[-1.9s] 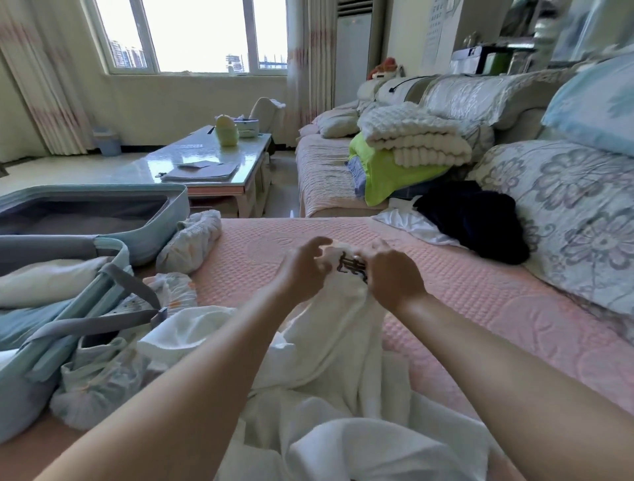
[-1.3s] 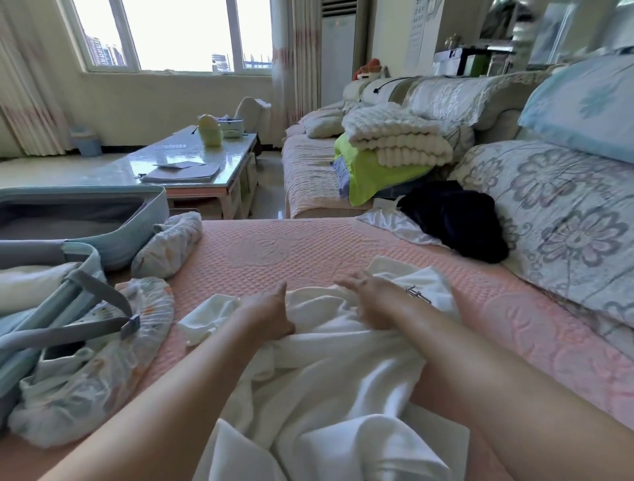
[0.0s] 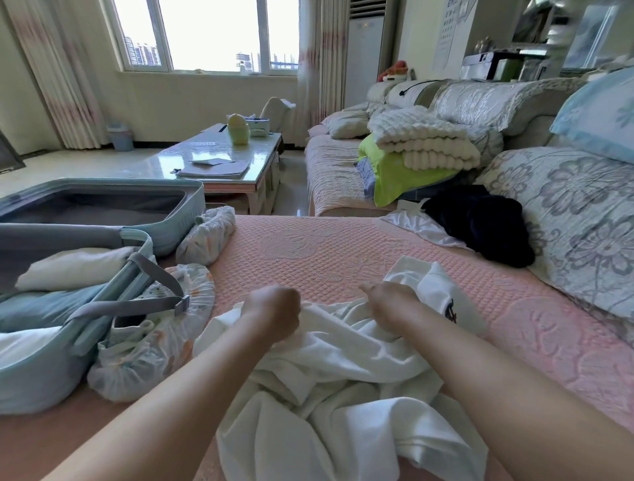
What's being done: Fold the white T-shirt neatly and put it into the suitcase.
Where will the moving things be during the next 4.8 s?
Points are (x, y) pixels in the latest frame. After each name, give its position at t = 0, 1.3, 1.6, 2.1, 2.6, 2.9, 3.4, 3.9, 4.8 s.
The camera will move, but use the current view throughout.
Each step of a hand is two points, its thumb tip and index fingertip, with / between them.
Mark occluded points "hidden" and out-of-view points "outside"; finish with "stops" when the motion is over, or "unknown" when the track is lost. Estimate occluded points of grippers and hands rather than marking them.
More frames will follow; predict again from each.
white T-shirt with black logo: (342, 372) (341, 326) (338, 326) (359, 324) (371, 310) (393, 310) (346, 308) (349, 326) (350, 351)
left hand: (291, 303)/(290, 305) (315, 260)/(305, 262) (317, 250)/(320, 235) (387, 271)/(396, 252) (402, 227)/(403, 225) (415, 218)/(418, 210) (442, 301)/(435, 280) (446, 342)/(437, 340) (319, 375)/(321, 375)
right hand: (378, 298)/(358, 285) (368, 261)/(364, 263) (379, 250)/(369, 235) (438, 277)/(444, 281) (456, 278)/(464, 276) (491, 234)/(509, 240) (461, 308)/(455, 288) (465, 334)/(454, 336) (508, 416)/(466, 404)

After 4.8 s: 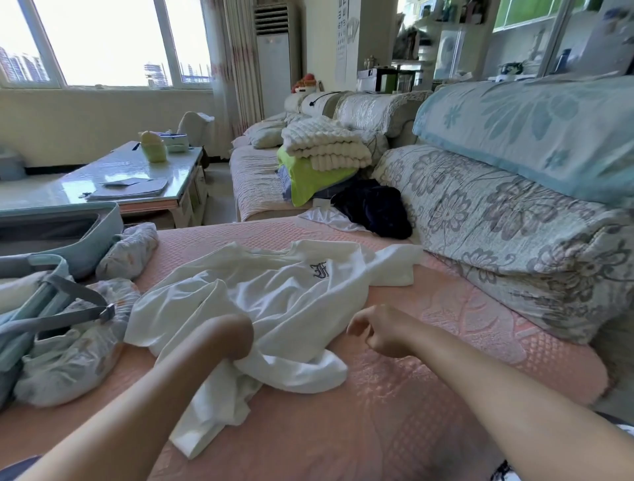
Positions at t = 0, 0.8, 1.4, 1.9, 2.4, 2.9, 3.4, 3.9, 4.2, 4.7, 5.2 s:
white T-shirt with black logo: (263, 317) (255, 309) (296, 345) (283, 333) (272, 371) (270, 330) (245, 316) (243, 313) (264, 315) (254, 303) (264, 303)
left hand: (238, 339)/(242, 341) (324, 312)/(324, 305) (282, 372)/(285, 369) (191, 393)/(213, 356) (193, 344)/(206, 343) (169, 287)/(180, 272) (166, 258)/(178, 253) (188, 252)/(195, 246) (215, 249)/(217, 240) (209, 231)/(210, 232) (235, 238)/(228, 224)
right hand: (372, 333)/(348, 334) (348, 278)/(334, 279) (340, 344)/(326, 357) (256, 379)/(247, 383) (246, 332)/(233, 344) (233, 264)/(222, 259) (221, 243)/(220, 242) (248, 239)/(236, 234) (285, 243)/(286, 240) (284, 223)/(287, 227) (275, 242)/(277, 229)

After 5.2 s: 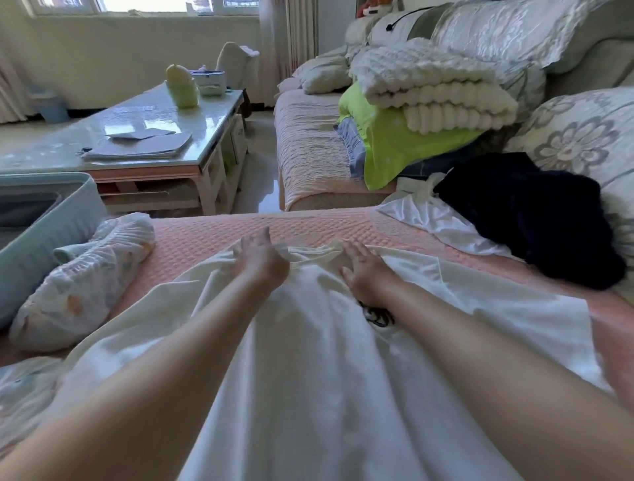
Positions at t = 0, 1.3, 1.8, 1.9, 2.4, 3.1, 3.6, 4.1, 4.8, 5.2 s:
white T-shirt with black logo: (317, 387) (368, 391) outside outside outside outside outside outside outside outside
left hand: (273, 256)/(262, 226) (525, 374)/(499, 320) outside/(512, 467) outside unknown
right hand: (342, 267)/(344, 239) (539, 332)/(523, 297) outside/(595, 442) outside unknown

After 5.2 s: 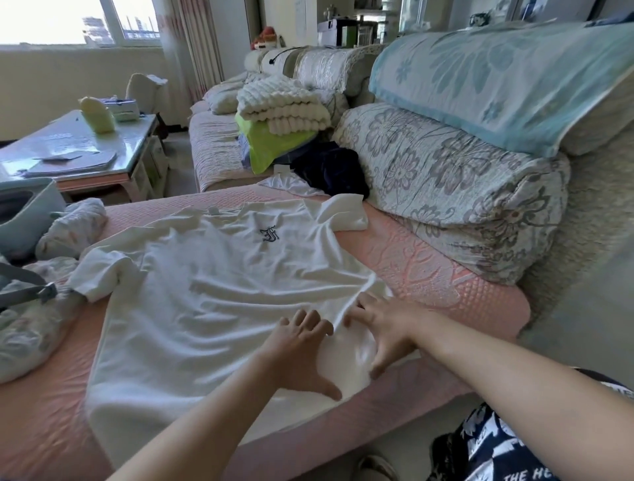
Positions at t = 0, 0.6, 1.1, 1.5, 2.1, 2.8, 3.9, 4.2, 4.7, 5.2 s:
white T-shirt with black logo: (233, 303) (213, 272) (227, 232) (223, 233) (210, 268) (220, 273) (231, 281) (226, 287) (237, 288) (231, 288)
left hand: (338, 395)/(330, 332) (243, 290)/(245, 289) (224, 223)/(219, 190) (164, 269)/(182, 247) (152, 311)/(155, 316) (236, 302)/(249, 305) (307, 271)/(311, 270) (233, 279)/(238, 272) (238, 243)/(245, 234) (257, 251)/(256, 234)
right hand: (374, 374)/(351, 326) (330, 247)/(320, 242) (275, 236)/(255, 204) (240, 253)/(224, 238) (247, 289)/(235, 296) (326, 270)/(317, 273) (324, 239)/(311, 226) (295, 251)/(275, 243) (303, 225)/(310, 204) (320, 208)/(327, 208)

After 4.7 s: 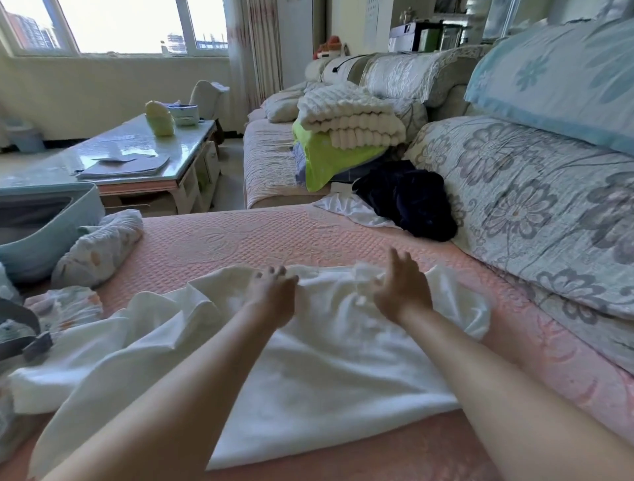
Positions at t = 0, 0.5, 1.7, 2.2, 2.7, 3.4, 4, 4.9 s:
white T-shirt with black logo: (277, 357) (270, 357) (250, 365) (261, 372) (270, 361) (278, 360) (274, 364) (270, 364)
left hand: (286, 293)/(295, 278) (310, 308)/(310, 282) (323, 376)/(322, 381) (334, 440)/(334, 376) (238, 325)/(253, 296) (179, 280)/(190, 268) (133, 271)/(159, 259) (54, 369)/(48, 401)
right hand: (374, 277)/(387, 248) (400, 256)/(409, 255) (467, 328)/(454, 308) (443, 374)/(405, 336) (359, 302)/(338, 294) (351, 256)/(348, 245) (274, 287)/(269, 276) (166, 404)/(167, 371)

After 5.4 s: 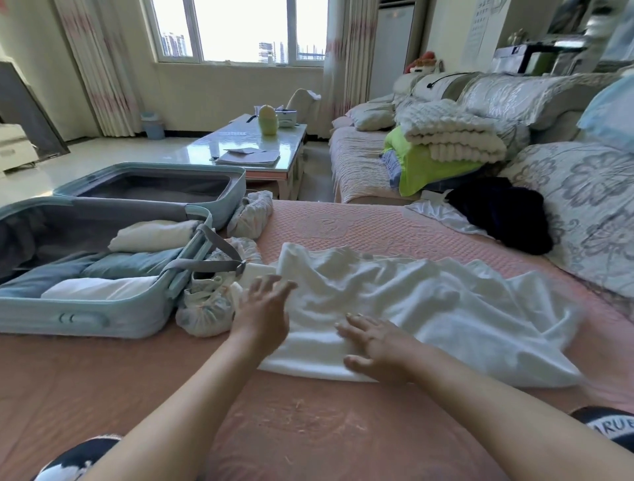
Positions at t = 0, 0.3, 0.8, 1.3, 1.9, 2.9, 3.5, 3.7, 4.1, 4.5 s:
white T-shirt with black logo: (401, 312) (392, 315) (381, 319) (386, 312) (406, 310) (389, 306) (361, 315) (354, 318) stops
left hand: (282, 311)/(294, 282) (322, 318)/(317, 310) (469, 332)/(472, 308) (504, 307)/(499, 299) (495, 258)/(488, 262) (534, 343)/(551, 353) (340, 327)/(363, 342) (342, 300)/(372, 296) (336, 293)/(344, 295) (349, 275)/(354, 283)
right hand: (343, 356)/(336, 321) (410, 321)/(400, 312) (542, 347)/(544, 323) (541, 324)/(531, 307) (522, 296)/(519, 291) (553, 290)/(560, 287) (371, 279)/(371, 257) (388, 315)/(379, 300) (385, 355)/(372, 323) (412, 287)/(402, 286)

